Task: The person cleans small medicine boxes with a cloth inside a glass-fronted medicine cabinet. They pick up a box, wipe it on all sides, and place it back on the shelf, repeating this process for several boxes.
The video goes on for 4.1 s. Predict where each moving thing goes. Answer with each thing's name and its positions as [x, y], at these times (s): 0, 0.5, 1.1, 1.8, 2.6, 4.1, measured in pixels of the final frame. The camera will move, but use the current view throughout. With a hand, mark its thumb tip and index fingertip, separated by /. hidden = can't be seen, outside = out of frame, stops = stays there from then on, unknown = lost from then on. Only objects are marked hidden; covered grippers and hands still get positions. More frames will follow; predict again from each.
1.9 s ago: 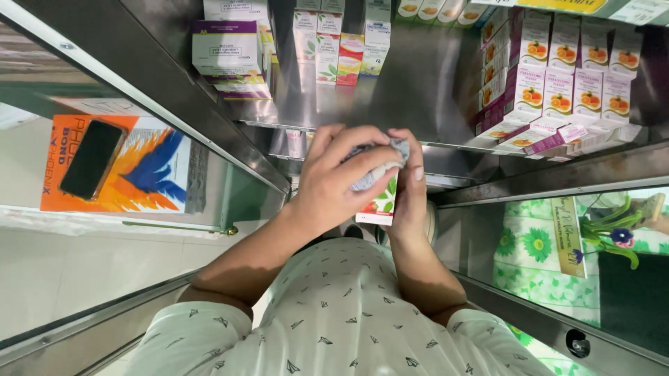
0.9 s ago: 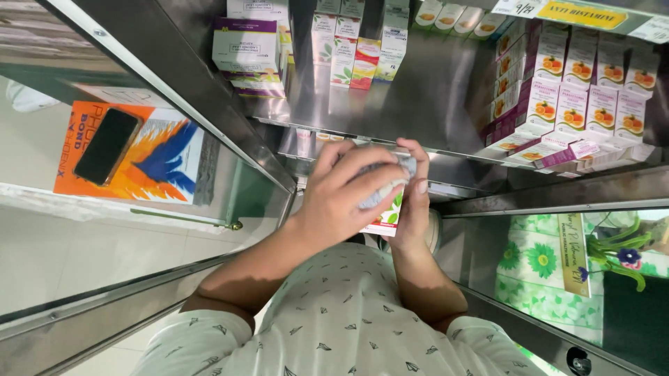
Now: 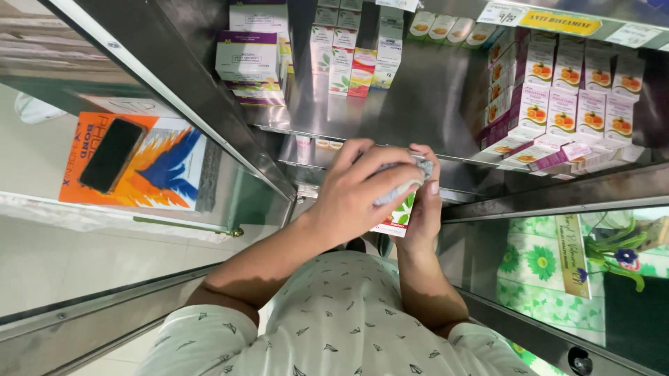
crumpled grey cloth: [402, 180] [403, 175] [399, 217] [403, 191] [404, 183] [408, 206]
white medicine box with green leaf print: [397, 203] [398, 203] [400, 187] [401, 188] [399, 192] [407, 195]
left hand: [415, 185]/[422, 174] [407, 177]/[425, 175] [400, 216]/[417, 212] [409, 191]/[419, 182] [417, 185]/[423, 172] [416, 207]/[423, 201]
right hand: [435, 186]/[417, 152] [435, 186]/[417, 151] [436, 183]/[420, 146] [440, 181]/[423, 146] [427, 176]/[393, 164] [446, 179]/[411, 155]

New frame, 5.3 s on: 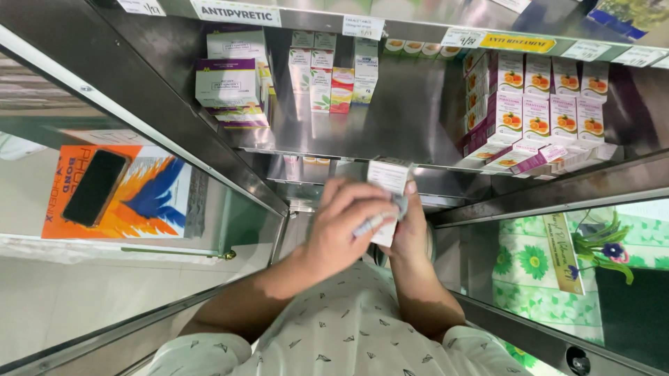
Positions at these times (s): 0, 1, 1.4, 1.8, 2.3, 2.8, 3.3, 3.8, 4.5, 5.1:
crumpled grey cloth: [380, 215] [391, 231] [388, 227] [385, 193] [386, 203] [375, 211] [360, 226] [340, 216] [307, 178] [293, 118]
white medicine box with green leaf print: [385, 201] [381, 194] [377, 203] [375, 215] [380, 208] [364, 187] [330, 175] [307, 184] [247, 136] [261, 76]
left hand: [393, 215]/[397, 207] [395, 235]/[406, 227] [390, 221]/[405, 218] [392, 195]/[401, 187] [391, 203]/[401, 196] [392, 210]/[395, 201] [383, 220]/[390, 214] [359, 209]/[365, 201] [319, 180]/[293, 149] [297, 114]/[281, 96]
right hand: [416, 188]/[391, 171] [423, 175]/[385, 148] [419, 182]/[387, 161] [420, 183]/[387, 171] [414, 196]/[378, 170] [348, 223]/[382, 182] [349, 212]/[382, 179] [343, 207]/[371, 179] [305, 157]/[329, 140] [306, 113]/[310, 102]

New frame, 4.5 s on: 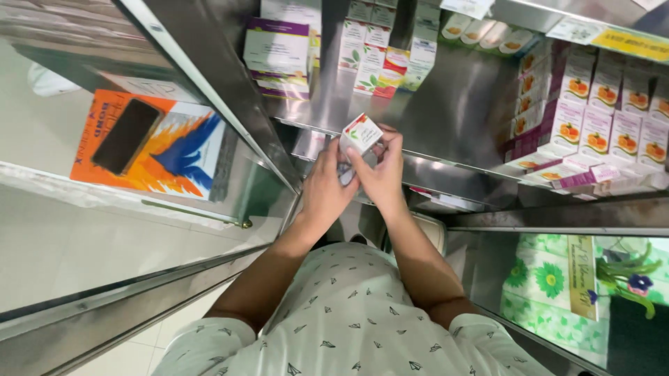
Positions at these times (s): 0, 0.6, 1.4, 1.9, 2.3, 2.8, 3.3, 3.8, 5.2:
crumpled grey cloth: [346, 172] [335, 107] [347, 101] [353, 161] [503, 124] outside [621, 76] [423, 156] [409, 213]
white medicine box with green leaf print: [361, 137] [339, 72] [347, 54] [361, 68] stops
white medicine box with green leaf print: hidden outside outside outside outside outside [638, 13] [469, 180] [400, 233]
left hand: [357, 176]/[337, 140] [340, 103]/[326, 82] [337, 85]/[330, 69] [358, 151]/[351, 137] [504, 123]/[529, 79] outside outside/[667, 16] [403, 120]/[416, 117] [422, 219]/[424, 181]
right hand: [349, 151]/[376, 137] [348, 104]/[355, 93] [358, 101]/[368, 82] [389, 158]/[391, 148] [573, 141]/[605, 119] outside [639, 25]/outside [506, 179]/[491, 144] [439, 216]/[413, 193]

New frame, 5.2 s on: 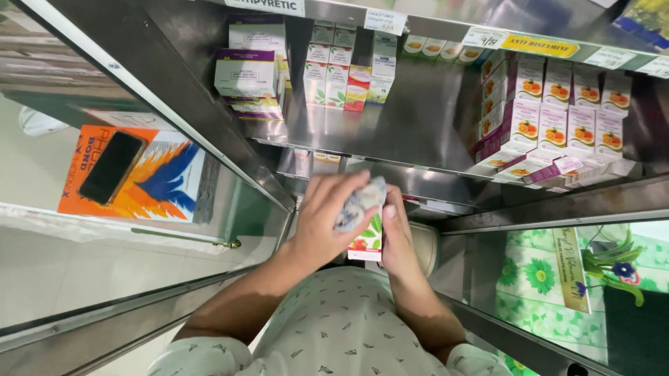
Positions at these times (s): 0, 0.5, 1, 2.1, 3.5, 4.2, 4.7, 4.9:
crumpled grey cloth: [362, 203] [361, 201] [363, 190] [375, 225] [368, 232] [373, 193] [373, 191] [380, 236]
white medicine box with green leaf print: [368, 228] [371, 214] [376, 203] [388, 201] [380, 204] [378, 214] [377, 215] [393, 200]
left hand: [375, 208]/[370, 174] [373, 200]/[374, 183] [376, 187]/[378, 173] [387, 226]/[392, 211] [381, 231]/[386, 216] [387, 193]/[393, 180] [385, 191]/[392, 177] [387, 234]/[398, 227]
right hand: [393, 205]/[372, 188] [399, 193]/[375, 174] [409, 184]/[380, 157] [420, 196]/[397, 161] [408, 196]/[385, 168] [412, 200]/[393, 174] [410, 199]/[389, 176] [420, 195]/[402, 165]

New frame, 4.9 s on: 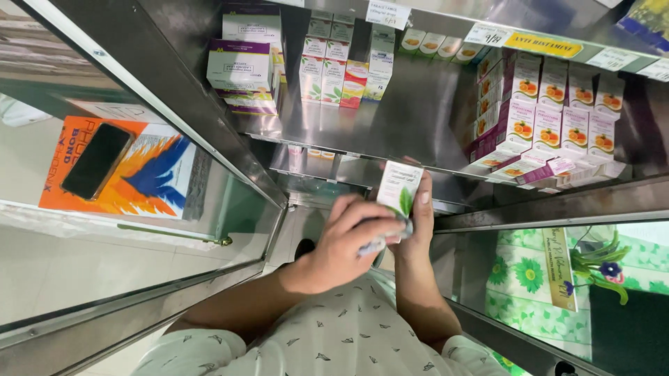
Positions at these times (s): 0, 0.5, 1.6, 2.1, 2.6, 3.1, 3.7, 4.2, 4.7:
crumpled grey cloth: [387, 236] [393, 206] [396, 235] [394, 229] [379, 226] [377, 225] [355, 205] [362, 197] [391, 207]
white medicine box with green leaf print: [397, 197] [392, 200] [404, 200] [398, 199] [385, 201] [384, 208] [361, 217] [366, 210] [392, 200]
left hand: [394, 234]/[407, 227] [399, 207]/[411, 196] [401, 232]/[412, 227] [398, 230]/[408, 222] [392, 226]/[398, 218] [387, 226]/[396, 216] [370, 203]/[375, 190] [375, 194]/[381, 183] [404, 208]/[413, 198]
right hand: [427, 192]/[407, 162] [417, 186]/[396, 186] [435, 190]/[425, 157] [430, 189]/[421, 157] [421, 192]/[402, 159] [417, 197]/[402, 162] [392, 201]/[375, 163] [400, 192]/[380, 156] [431, 190]/[415, 153]

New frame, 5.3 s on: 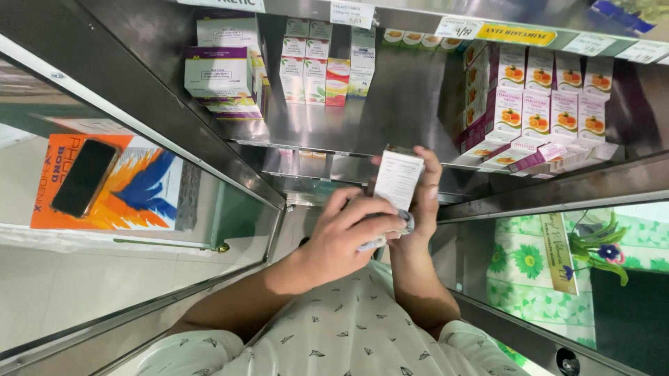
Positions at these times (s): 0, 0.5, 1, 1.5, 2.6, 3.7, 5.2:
crumpled grey cloth: [389, 230] [377, 238] [390, 207] [392, 225] [361, 220] [359, 205] [378, 234]
white medicine box with green leaf print: [396, 188] [387, 190] [394, 194] [392, 199] [369, 202] [381, 195] [382, 211]
left hand: [398, 228]/[403, 222] [385, 237]/[392, 232] [392, 204]/[407, 196] [392, 224]/[406, 218] [370, 215]/[380, 210] [378, 195]/[386, 180] [376, 238]/[387, 222]
right hand: [439, 188]/[422, 149] [406, 184]/[404, 148] [416, 175]/[375, 159] [420, 180]/[377, 164] [404, 186]/[369, 188] [357, 215]/[366, 192] [355, 238]/[372, 188]

